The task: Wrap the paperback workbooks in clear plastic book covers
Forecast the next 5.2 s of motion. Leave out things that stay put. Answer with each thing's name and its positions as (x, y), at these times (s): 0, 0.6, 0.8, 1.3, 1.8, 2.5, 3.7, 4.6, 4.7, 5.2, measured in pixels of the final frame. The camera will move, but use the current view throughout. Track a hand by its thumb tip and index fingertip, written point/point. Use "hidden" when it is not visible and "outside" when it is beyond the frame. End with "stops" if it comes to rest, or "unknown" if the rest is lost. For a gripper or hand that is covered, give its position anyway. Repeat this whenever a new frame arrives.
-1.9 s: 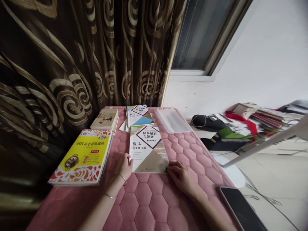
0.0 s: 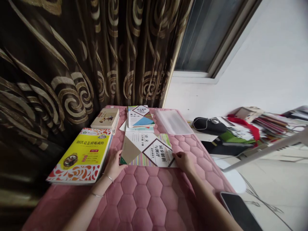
left hand: (124, 165)/(123, 152) (123, 164)/(121, 154) (121, 164)/(121, 155) (121, 162)/(122, 160) (145, 164)/(147, 165) (124, 163)/(125, 160) (129, 164)/(130, 158) (123, 162)/(124, 159) (121, 162)/(123, 159) (120, 161)/(123, 160)
right hand: (174, 153)/(174, 157) (177, 162)/(175, 160) (178, 169)/(176, 163) (180, 167)/(176, 163) (156, 166)/(154, 161) (172, 165)/(170, 162) (169, 167)/(169, 163) (170, 165)/(170, 159) (174, 165)/(173, 160) (178, 165)/(175, 161)

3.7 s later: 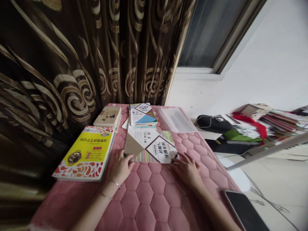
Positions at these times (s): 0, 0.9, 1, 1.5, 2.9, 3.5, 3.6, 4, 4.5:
white and tan Chinese workbook: (150, 146) (150, 145) (151, 145) (151, 145) (150, 161) (151, 161) (151, 156) (149, 147) (150, 147)
left hand: (131, 162)/(132, 156) (125, 159)/(127, 156) (124, 159)/(125, 156) (122, 159)/(125, 157) (127, 151)/(133, 150) (133, 149)/(134, 150) (133, 144)/(134, 145) (135, 138)/(133, 141) (130, 149)/(129, 144)
right hand: (171, 164)/(171, 160) (173, 163)/(172, 157) (176, 162)/(176, 157) (180, 163)/(178, 158) (169, 165)/(175, 170) (166, 154)/(168, 159) (166, 150)/(167, 155) (160, 143)/(162, 144) (167, 149)/(162, 146)

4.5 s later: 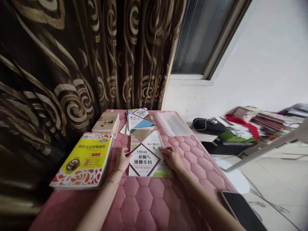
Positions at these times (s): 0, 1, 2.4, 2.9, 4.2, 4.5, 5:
white and tan Chinese workbook: (148, 151) (148, 150) (148, 150) (148, 151) (148, 151) (148, 153) (147, 164)
left hand: (129, 154)/(128, 149) (148, 175)/(150, 174) (138, 177)/(141, 175) (143, 176)/(145, 176) (147, 174)/(149, 171) (146, 176)/(146, 176) (120, 172)/(125, 172)
right hand: (165, 153)/(160, 150) (153, 178)/(151, 172) (164, 177)/(161, 171) (157, 176)/(154, 172) (154, 143)/(151, 140) (151, 133)/(150, 131) (169, 150)/(171, 152)

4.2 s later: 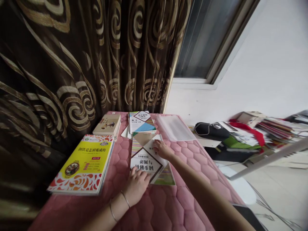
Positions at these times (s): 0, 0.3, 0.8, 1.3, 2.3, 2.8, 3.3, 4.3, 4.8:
white and tan Chinese workbook: (150, 157) (149, 158) (148, 170) (150, 171) (149, 153) stops
left hand: (148, 181)/(151, 178) (147, 183)/(147, 183) (120, 178)/(125, 178) (119, 168)/(121, 161) (126, 147)/(124, 143) (125, 149)/(125, 145) (147, 171)/(148, 172) (131, 172)/(133, 174) (122, 171)/(127, 172)
right hand: (155, 147)/(153, 144) (153, 137)/(151, 135) (171, 156)/(173, 157) (179, 171)/(180, 177) (174, 150)/(175, 158) (173, 152)/(175, 159) (174, 157)/(173, 157) (169, 174)/(168, 176) (179, 174)/(175, 175)

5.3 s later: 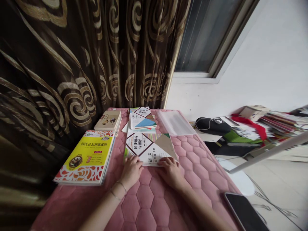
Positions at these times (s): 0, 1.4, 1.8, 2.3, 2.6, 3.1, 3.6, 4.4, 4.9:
white and tan Chinese workbook: (150, 149) (150, 149) (149, 149) (150, 150) (150, 163) (149, 168) (151, 169) (155, 144) (152, 141)
left hand: (141, 167)/(143, 166) (120, 165)/(130, 163) (132, 165)/(137, 167) (152, 165)/(153, 168) (138, 170)/(140, 172) (124, 158)/(129, 157) (132, 158)/(132, 162) (131, 148)/(133, 149) (133, 132)/(133, 136)
right hand: (159, 168)/(157, 165) (179, 165)/(175, 167) (174, 163)/(170, 163) (156, 136)/(157, 136) (165, 148)/(167, 151) (167, 173)/(173, 180) (164, 162)/(164, 169) (173, 151)/(172, 152) (168, 135)/(171, 142)

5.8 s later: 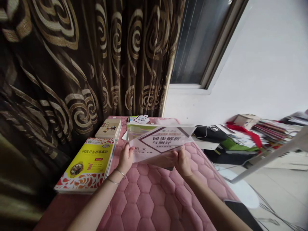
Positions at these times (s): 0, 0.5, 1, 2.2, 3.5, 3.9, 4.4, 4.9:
white and tan Chinese workbook: (156, 142) (127, 158) (91, 168) (93, 166) (88, 163) stops
clear plastic book cover: (169, 121) (169, 121) (169, 121) (169, 121) (169, 121) (172, 128) (169, 127) (162, 170)
left hand: (132, 147)/(132, 150) (108, 144)/(109, 149) (74, 156)/(75, 157) (74, 158)/(76, 155) (138, 168)/(139, 162) (137, 169)/(139, 162) (137, 168)/(139, 162) (137, 166)/(137, 159)
right hand: (173, 150)/(174, 152) (146, 148)/(145, 153) (111, 157)/(109, 162) (110, 160)/(114, 153) (171, 147)/(168, 147) (173, 140)/(171, 138) (181, 136)/(178, 133) (154, 212)/(147, 207)

